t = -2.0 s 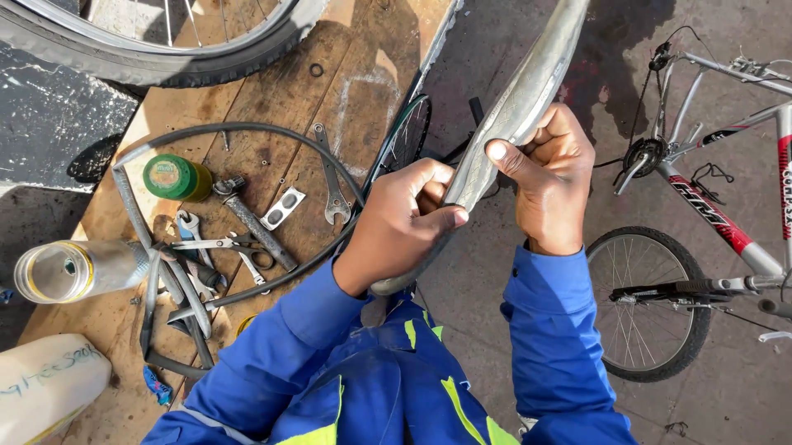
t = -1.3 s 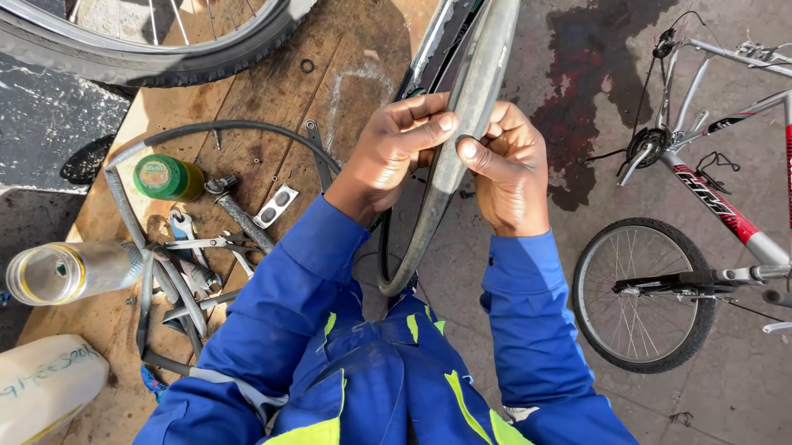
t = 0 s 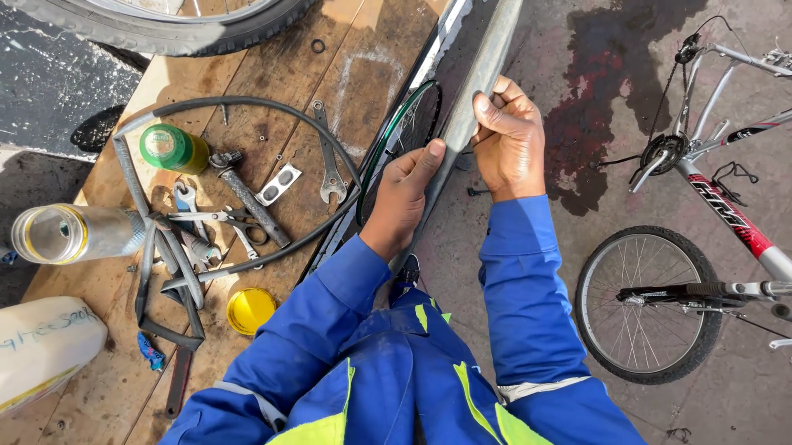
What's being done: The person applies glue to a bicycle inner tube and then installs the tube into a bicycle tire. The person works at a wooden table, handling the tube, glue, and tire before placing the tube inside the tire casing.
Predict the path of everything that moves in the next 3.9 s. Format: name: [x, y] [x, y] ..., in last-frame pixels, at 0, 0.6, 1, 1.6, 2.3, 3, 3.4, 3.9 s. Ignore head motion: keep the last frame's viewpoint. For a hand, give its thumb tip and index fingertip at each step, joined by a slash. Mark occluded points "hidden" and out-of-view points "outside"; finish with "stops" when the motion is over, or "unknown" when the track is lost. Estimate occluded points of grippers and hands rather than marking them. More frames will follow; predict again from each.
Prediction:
grey bicycle tire: [458, 130] [455, 143] [439, 161] [458, 141] [457, 148] [457, 165] [465, 171] [466, 169]
left hand: [440, 146]/[442, 174] [444, 121]/[449, 150] [433, 106]/[423, 151] [448, 177]/[412, 184] [461, 152]/[440, 158] [465, 98]/[466, 122] [457, 162]/[462, 162] [446, 189]/[454, 197]
right hand: [479, 99]/[480, 82] [464, 155]/[464, 139] [444, 162]/[447, 143] [465, 131]/[496, 125] [478, 134]/[475, 117] [471, 165]/[461, 163] [493, 119]/[485, 127] [519, 104]/[510, 130]

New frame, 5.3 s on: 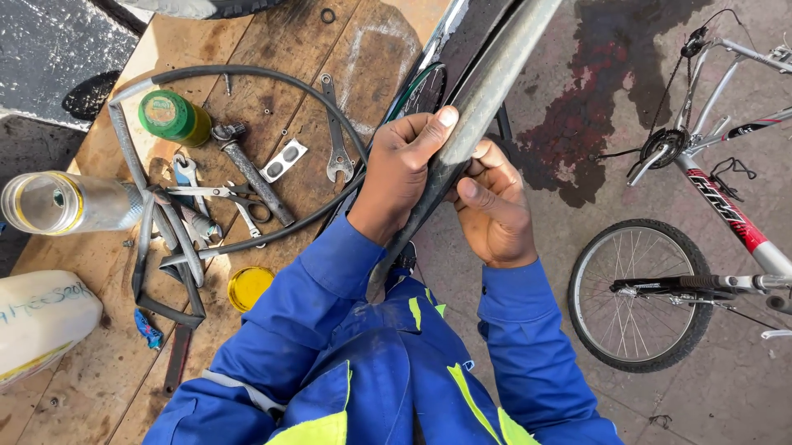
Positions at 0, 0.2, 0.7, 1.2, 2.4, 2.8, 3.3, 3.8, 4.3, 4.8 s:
grey bicycle tire: [460, 138] [455, 141] [490, 144] [486, 129] [438, 131] [464, 137] [466, 125] [460, 127] [467, 140] [470, 150]
left hand: [452, 115]/[455, 148] [457, 106]/[460, 137] [454, 206]/[461, 195] [447, 163]/[457, 163] [439, 79]/[444, 82] [456, 173]/[462, 142] [448, 166]/[447, 141] [461, 141]/[459, 103] [473, 103]/[476, 87] [450, 138]/[459, 128]
right hand: [460, 179]/[459, 155] [440, 178]/[457, 151] [515, 108]/[542, 90] [525, 95]/[535, 98] [425, 187]/[434, 177] [478, 138]/[486, 126] [462, 135]/[489, 137] [468, 148]/[467, 126] [468, 176]/[474, 167] [481, 154]/[480, 149]

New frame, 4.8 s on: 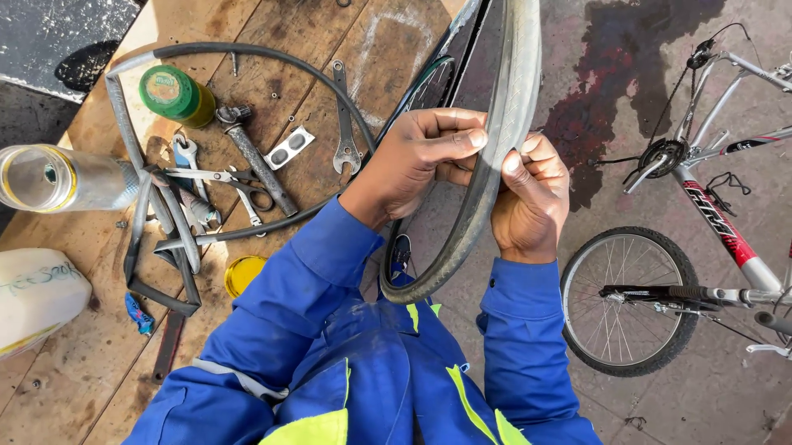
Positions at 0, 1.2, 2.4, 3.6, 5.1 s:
grey bicycle tire: [497, 151] [480, 155] [534, 137] [510, 96] [492, 95]
left hand: [478, 138]/[487, 127] [477, 168]/[484, 150] [495, 226]/[499, 212] [474, 140]/[479, 124] [476, 102]/[479, 92]
right hand: [510, 156]/[508, 151] [523, 153]/[515, 162] [564, 95]/[556, 104] [508, 111]/[514, 97] [475, 129]/[487, 138]

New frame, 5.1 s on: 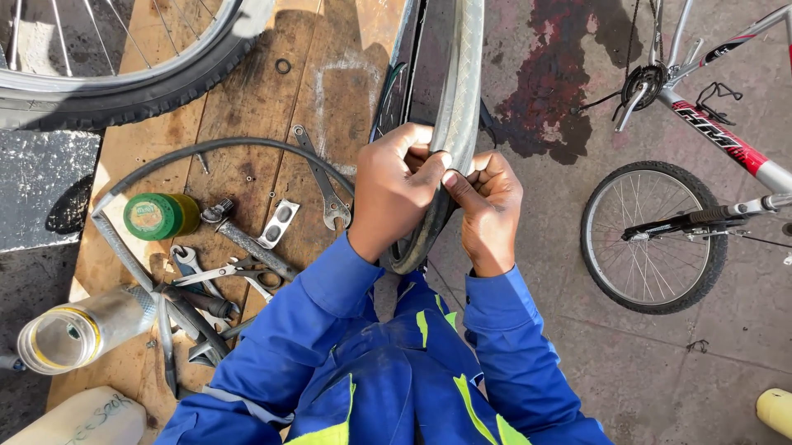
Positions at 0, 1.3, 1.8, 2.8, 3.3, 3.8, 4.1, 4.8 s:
grey bicycle tire: [452, 138] [474, 137] [472, 140] [466, 150] [469, 152] [473, 151] [472, 147] [479, 145]
left hand: [438, 154]/[438, 144] [438, 175]/[443, 194] [451, 120]/[454, 144] [456, 191]/[445, 185] [459, 191]/[449, 184] [460, 193]/[451, 187] [457, 188]/[449, 185] [470, 178]/[462, 170]
right hand: [446, 170]/[460, 174] [513, 86]/[516, 107] [474, 157]/[477, 147] [480, 137]/[484, 133] [482, 137]/[488, 134] [484, 142]/[489, 136] [490, 138]/[493, 136] [494, 134]/[488, 128]

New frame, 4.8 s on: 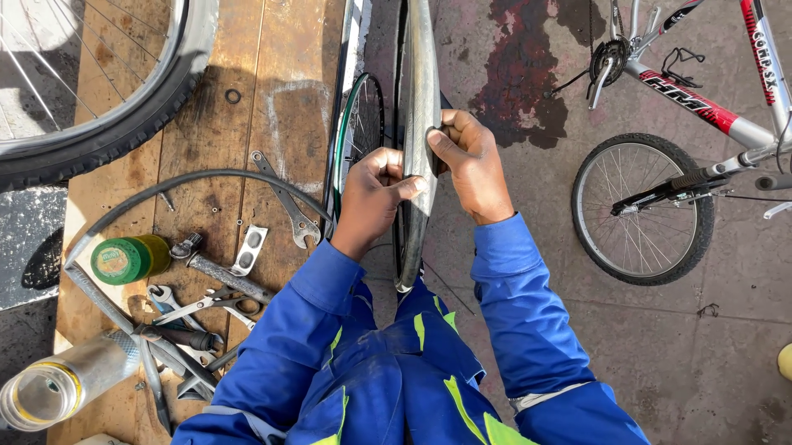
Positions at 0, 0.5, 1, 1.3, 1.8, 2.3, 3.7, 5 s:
grey bicycle tire: [421, 146] [417, 146] [394, 160] [413, 151] [385, 152] [406, 165] [393, 176] [412, 160]
left hand: [418, 179]/[409, 172] [410, 139]/[412, 133] [375, 168]/[396, 176] [389, 205]/[406, 234] [362, 157]/[377, 180] [384, 180]/[403, 197] [374, 163]/[396, 183] [383, 198]/[394, 224]
right hand: [433, 133]/[427, 128] [428, 172]/[422, 175] [391, 145]/[392, 152] [424, 96]/[427, 114] [381, 183]/[384, 182] [425, 100]/[431, 99] [401, 128]/[410, 113] [428, 84]/[426, 79]

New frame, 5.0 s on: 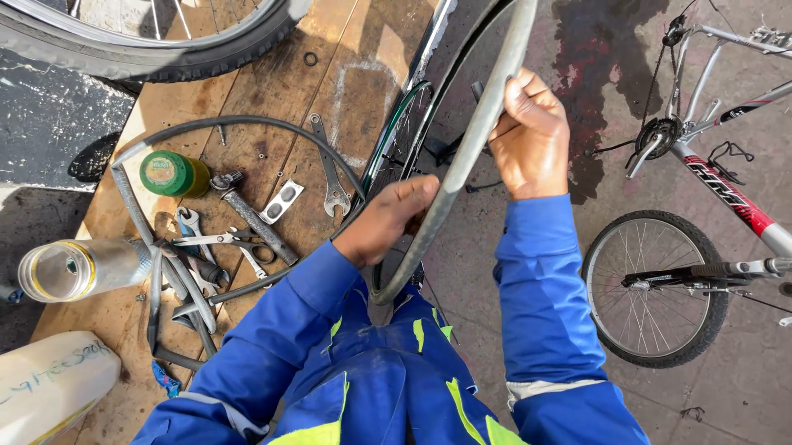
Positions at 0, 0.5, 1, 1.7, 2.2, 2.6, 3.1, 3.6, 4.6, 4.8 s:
grey bicycle tire: [468, 151] [434, 146] [445, 161] [417, 160] [464, 157] [423, 150] [422, 159] [413, 157] [401, 168] [406, 169]
left hand: [431, 178]/[433, 206] [418, 138]/[433, 153] [431, 150]/[450, 178] [410, 135]/[415, 162] [426, 178]/[434, 202] [403, 151]/[411, 179] [418, 130]/[427, 167] [410, 115]/[429, 153] [387, 140]/[401, 168] [402, 143]/[412, 173]
right hand: [506, 84]/[503, 81] [458, 126]/[450, 116] [475, 124]/[474, 113] [427, 143]/[429, 152] [529, 57]/[518, 64] [471, 86]/[474, 98] [443, 140]/[441, 148] [433, 138]/[429, 144] [445, 184]/[441, 173] [434, 173]/[423, 161]

